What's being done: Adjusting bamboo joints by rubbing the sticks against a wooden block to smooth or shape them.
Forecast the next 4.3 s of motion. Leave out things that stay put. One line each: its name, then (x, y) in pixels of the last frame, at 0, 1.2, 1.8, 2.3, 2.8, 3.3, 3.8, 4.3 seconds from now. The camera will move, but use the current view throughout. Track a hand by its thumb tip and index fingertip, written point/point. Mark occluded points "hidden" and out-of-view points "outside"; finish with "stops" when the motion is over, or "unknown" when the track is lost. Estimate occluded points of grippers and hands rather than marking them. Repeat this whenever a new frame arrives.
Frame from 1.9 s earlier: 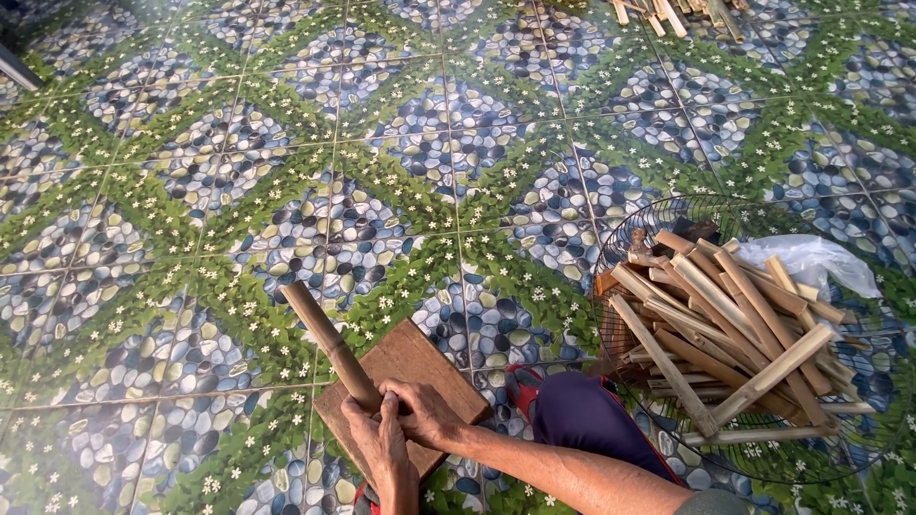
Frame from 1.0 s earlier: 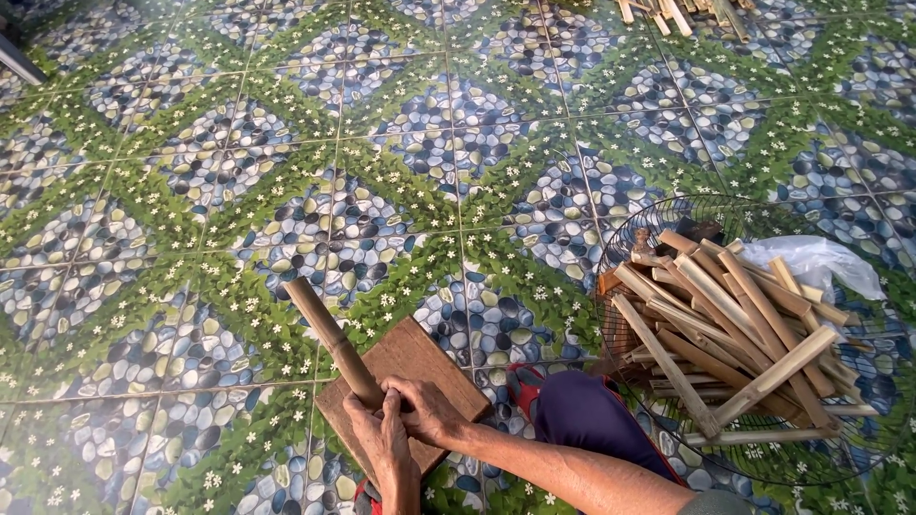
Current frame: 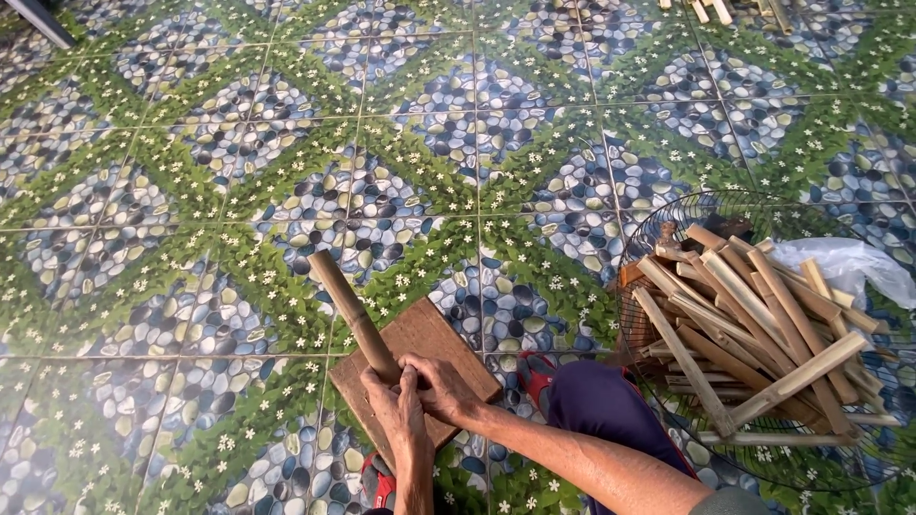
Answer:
brown bamboo stick: (359, 323) (360, 323) (360, 320) (359, 320) (356, 316) (352, 299) (382, 291) (385, 281)
left hand: (409, 369)/(392, 364) (409, 367)/(393, 363) (410, 366)/(393, 362) (410, 367)/(394, 364) (400, 363)/(397, 370) (383, 336)/(380, 332) (405, 328)/(397, 324) (408, 316)/(399, 312)
right hand: (401, 394)/(400, 380) (401, 394)/(403, 383) (401, 393)/(401, 379) (400, 393)/(402, 381) (399, 390)/(394, 378) (495, 267)/(489, 249) (699, 255)/(690, 252) (608, 266)/(606, 243)

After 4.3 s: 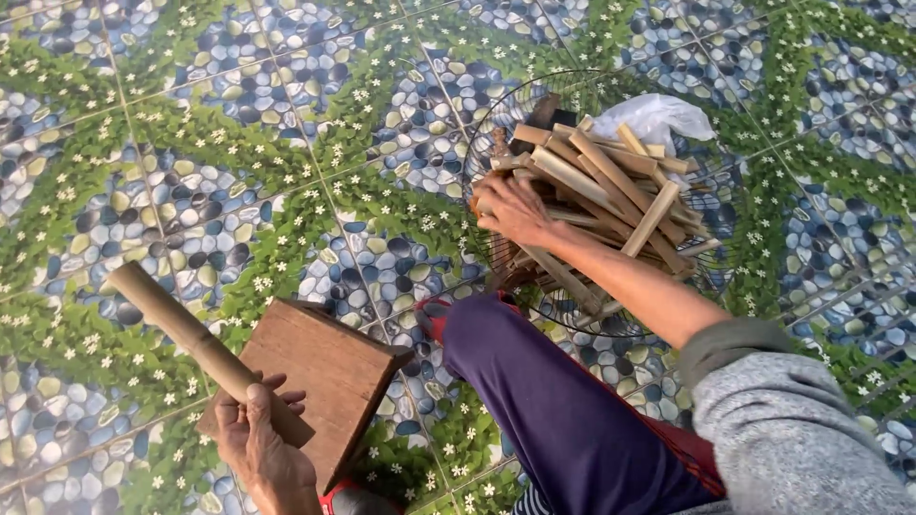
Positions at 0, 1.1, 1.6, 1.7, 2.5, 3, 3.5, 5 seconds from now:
brown bamboo stick: (209, 353) (218, 274) (242, 289) (250, 290) (250, 314) (258, 292) (189, 333) (232, 420)
dark gray sandpaper: (561, 119) (561, 119) (561, 119) (561, 119) (583, 77) (601, 11) (147, 304) (212, 367)
left hand: (253, 386)/(246, 378) (267, 313)/(258, 311) (284, 323)/(277, 322) (289, 325)/(282, 324) (285, 353)/(282, 350) (283, 331)/(283, 323) (232, 382)/(223, 368) (226, 458)/(245, 442)
right hand: (479, 221)/(472, 195) (561, 89)/(551, 95) (573, 96)/(569, 79) (577, 100)/(579, 84) (587, 121)/(604, 100) (627, 62)/(637, 59) (213, 289)/(166, 286) (224, 403)/(181, 397)

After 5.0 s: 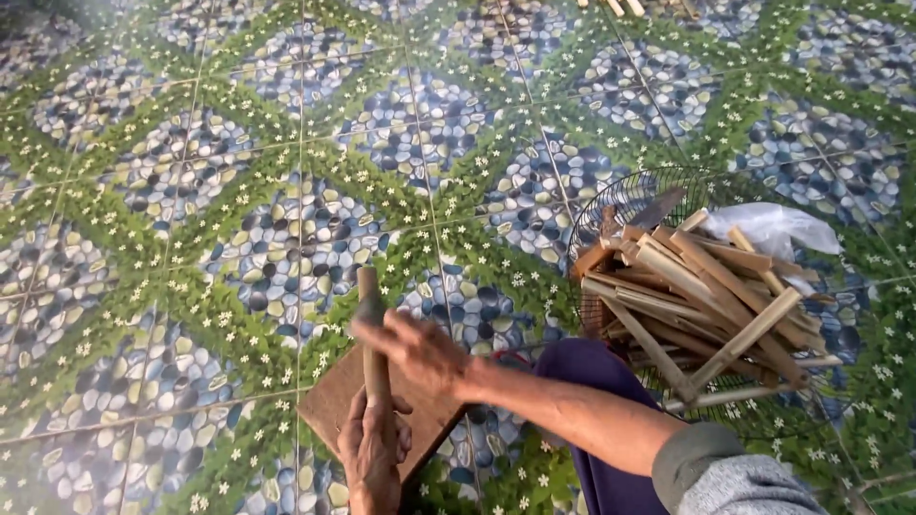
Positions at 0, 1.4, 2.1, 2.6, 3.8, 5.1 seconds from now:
brown bamboo stick: (375, 363) (395, 345) (402, 316) stops
dark gray sandpaper: (369, 313) (377, 297) (379, 278) stops
left hand: (369, 396)/(382, 385) (408, 374)/(406, 360) (416, 348)/(413, 333) stops
right hand: (372, 347)/(345, 334) (398, 323)/(371, 318) (406, 295)/(377, 290) stops

